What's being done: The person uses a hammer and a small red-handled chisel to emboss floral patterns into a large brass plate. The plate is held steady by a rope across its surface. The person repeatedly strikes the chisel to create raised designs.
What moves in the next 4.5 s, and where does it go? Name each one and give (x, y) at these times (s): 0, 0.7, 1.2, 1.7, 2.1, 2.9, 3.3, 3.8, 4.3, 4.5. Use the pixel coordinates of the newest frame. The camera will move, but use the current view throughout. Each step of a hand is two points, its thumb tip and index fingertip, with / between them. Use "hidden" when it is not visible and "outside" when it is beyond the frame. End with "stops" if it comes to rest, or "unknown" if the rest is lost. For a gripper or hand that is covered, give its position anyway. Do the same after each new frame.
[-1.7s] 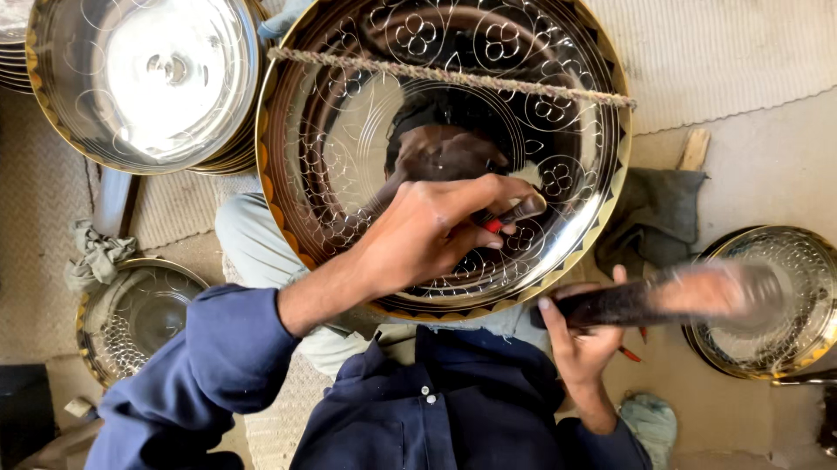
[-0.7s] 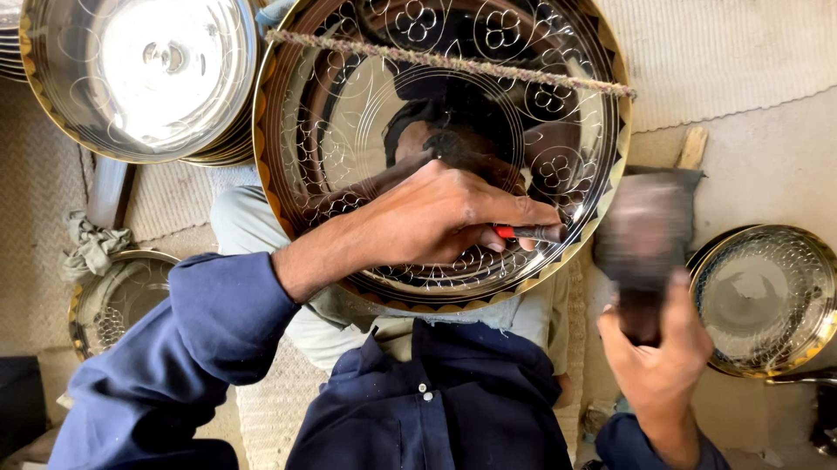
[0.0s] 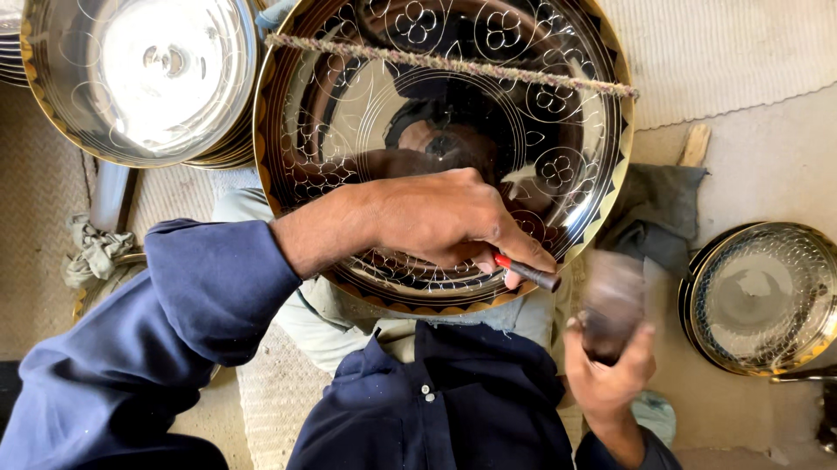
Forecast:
dark wooden mallet: (612, 303) (668, 227) (564, 199) (558, 192) (753, 286) (597, 306) (589, 273) (706, 173) (523, 197) (529, 186)
small red-handled chisel: (523, 270) (509, 229) (453, 208) (437, 200) (475, 219) (515, 277) (508, 258) (459, 221) (430, 222) (433, 218)
left hand: (481, 265)/(566, 267) (474, 239)/(530, 204) (444, 221)/(460, 174) (449, 223)/(446, 175) (465, 237)/(490, 191) (482, 278)/(553, 271) (468, 256)/(535, 238) (453, 238)/(470, 191) (438, 231)/(433, 183) (445, 229)/(435, 181)
right hand: (577, 322)/(652, 314) (610, 292)/(660, 231) (633, 256)/(618, 171) (649, 247)/(619, 172) (674, 268)/(731, 243) (579, 327)/(644, 312) (594, 317)/(649, 278) (633, 259)/(697, 174) (653, 235)/(575, 163) (648, 226)/(576, 162)

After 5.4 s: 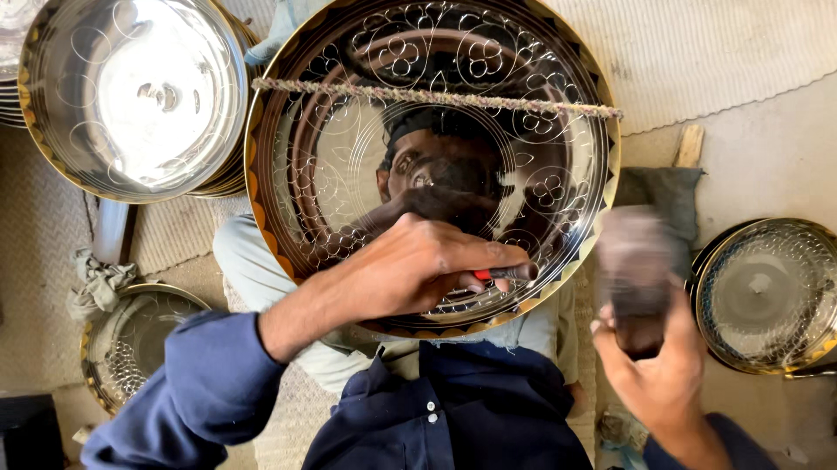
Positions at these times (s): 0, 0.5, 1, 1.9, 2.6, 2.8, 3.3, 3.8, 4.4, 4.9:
dark wooden mallet: (637, 277) (568, 280) (560, 229) (565, 270) (596, 329) (588, 282) (575, 207) (493, 211) (692, 295) (717, 331)
small red-handled chisel: (502, 273) (497, 278) (448, 238) (482, 275) (500, 279) (457, 240) (443, 247) (418, 257) (444, 243) (493, 277)
left hand: (468, 279)/(526, 257) (467, 286)/(531, 260) (450, 259)/(456, 215) (463, 285)/(506, 245) (463, 285)/(522, 265) (448, 263)/(471, 222) (440, 264)/(449, 231) (434, 264)/(414, 239) (449, 269)/(452, 221) (470, 297)/(518, 257)
right hand: (600, 322)/(642, 269) (589, 326)/(630, 279) (623, 283)/(604, 209) (602, 315)/(622, 249) (584, 350)/(630, 324) (610, 319)/(649, 281) (615, 274)/(600, 201) (625, 243)/(536, 188) (579, 300)/(655, 249) (614, 348)/(729, 327)

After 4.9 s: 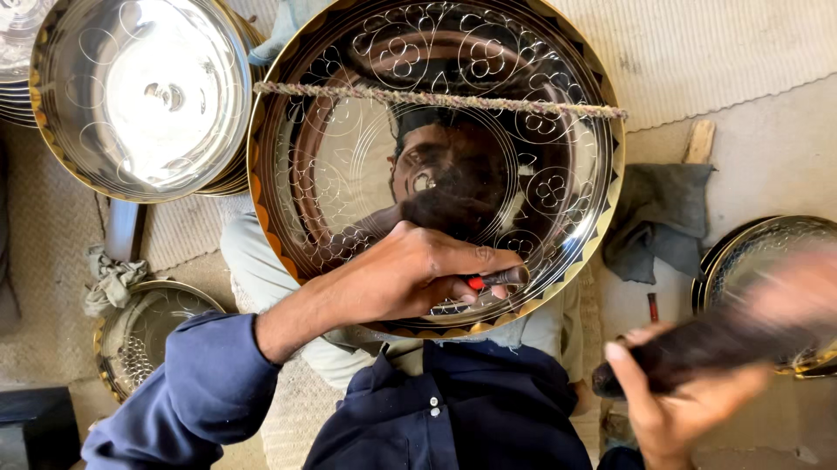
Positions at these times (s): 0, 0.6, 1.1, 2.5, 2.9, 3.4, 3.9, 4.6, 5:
dark wooden mallet: (726, 333) (614, 271) (738, 220) (601, 292) (602, 240) (522, 229) (509, 209) (672, 334) (712, 404)
small red-handled chisel: (494, 278) (489, 272) (458, 251) (456, 254) (455, 261) (422, 259) (415, 259) (494, 295) (501, 313)
left hand: (471, 297)/(520, 258) (459, 289)/(509, 248) (450, 276)/(462, 222) (452, 284)/(475, 236) (435, 278)/(461, 232) (430, 277)/(418, 239) (433, 278)/(408, 249) (469, 309)/(522, 281) (466, 316)/(535, 300)
right hand: (619, 348)/(738, 329) (614, 332)/(653, 270) (658, 298)/(733, 244) (602, 340)/(642, 296) (621, 307)/(633, 231) (641, 269)/(551, 198) (622, 269)/(531, 202) (584, 385)/(627, 350) (606, 390)/(664, 376)

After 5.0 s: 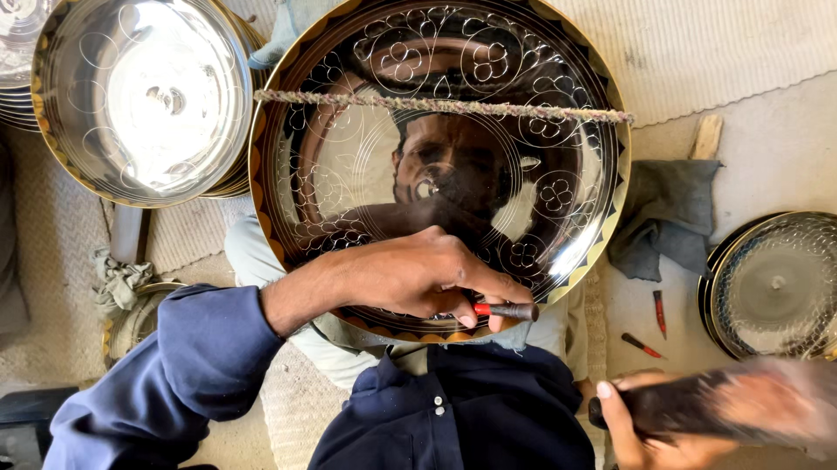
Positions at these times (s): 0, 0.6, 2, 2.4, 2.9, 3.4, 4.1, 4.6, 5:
dark wooden mallet: (719, 405) (592, 314) (633, 248) (753, 341) (616, 301) (578, 331) (568, 378) (563, 371) (717, 420)
small red-handled chisel: (504, 311) (496, 294) (470, 266) (480, 266) (498, 285) (504, 316) (491, 352) (487, 344) (497, 326)
left hand: (468, 314)/(537, 298) (466, 307)/(522, 276) (464, 290)/(477, 239) (468, 295)/(492, 244) (471, 309)/(518, 266) (469, 323)/(535, 301) (460, 360)/(527, 365) (459, 350)/(520, 355) (466, 334)/(531, 321)
right hand: (611, 389)/(671, 376) (601, 365)/(641, 323) (630, 304)/(689, 229) (687, 325)/(703, 334) (601, 358)/(643, 299) (581, 370)/(629, 336) (579, 378)/(609, 378) (579, 374)/(599, 374) (627, 377)/(662, 385)

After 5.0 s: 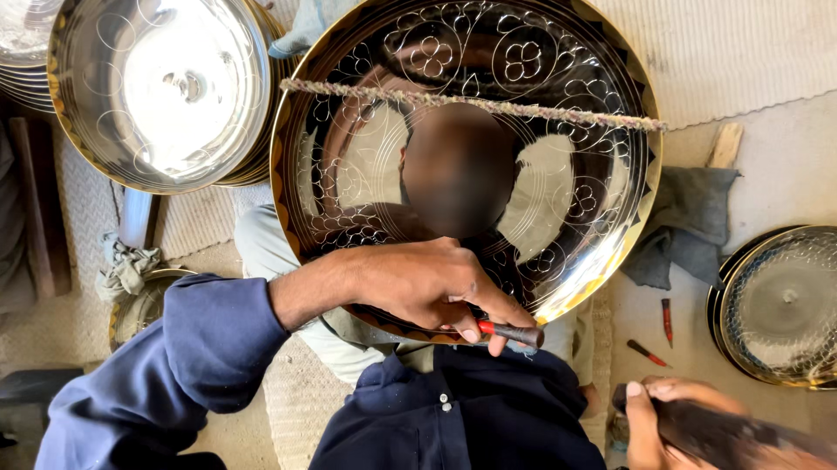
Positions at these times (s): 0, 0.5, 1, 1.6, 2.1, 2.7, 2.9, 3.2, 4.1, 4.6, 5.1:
dark wooden mallet: (726, 435) (622, 336) (698, 336) (593, 295) (587, 248) (646, 263) (755, 282) (626, 285) (704, 278) (784, 254) (815, 310)
small red-handled chisel: (509, 332) (503, 288) (490, 291) (480, 274) (447, 261) (481, 275) (485, 276) (501, 291) (487, 215) (506, 218) (512, 226)
left hand: (476, 338)/(543, 329) (473, 311)/(527, 277) (467, 313)/(510, 274) (455, 303)/(491, 253) (447, 293)/(447, 240) (473, 305)/(494, 255) (474, 307)/(502, 254) (471, 313)/(517, 271) (493, 241)/(486, 191) (511, 239)/(511, 193) (511, 244)/(516, 199)
right hand: (635, 386)/(671, 396) (584, 376)/(643, 338) (612, 396)/(703, 332) (609, 379)/(636, 284) (611, 344)/(619, 226) (633, 357)/(690, 258) (654, 360)/(751, 274) (609, 377)/(636, 282) (595, 318)/(645, 283) (660, 300)/(729, 270) (749, 289)/(768, 289)

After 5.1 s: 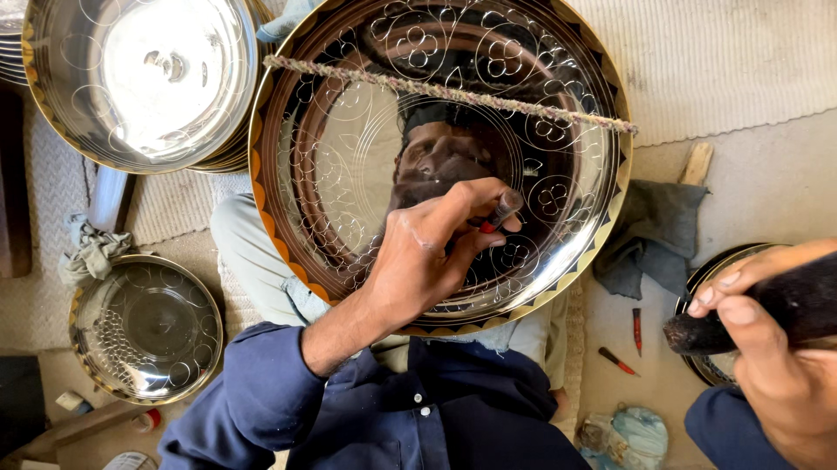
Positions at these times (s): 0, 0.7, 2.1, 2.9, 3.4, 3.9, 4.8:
dark wooden mallet: (772, 307) (661, 156) (616, 327) (751, 346) (669, 224) (584, 189) (675, 301)
small red-handled chisel: (497, 217) (474, 212) (545, 305) (542, 243) (510, 228) (458, 224) (543, 279)
left hand: (495, 236)/(503, 189) (482, 228)/(471, 184) (514, 307)/(591, 311) (501, 253)/(567, 214) (482, 245)/(521, 201) (466, 235)/(456, 197) (496, 273)/(579, 265)
right hand: (714, 287)/(731, 287) (703, 247)/(714, 175) (603, 343)/(673, 364) (681, 324)/(797, 322) (675, 295)/(709, 223) (692, 249)/(642, 174) (619, 329)/(696, 300)

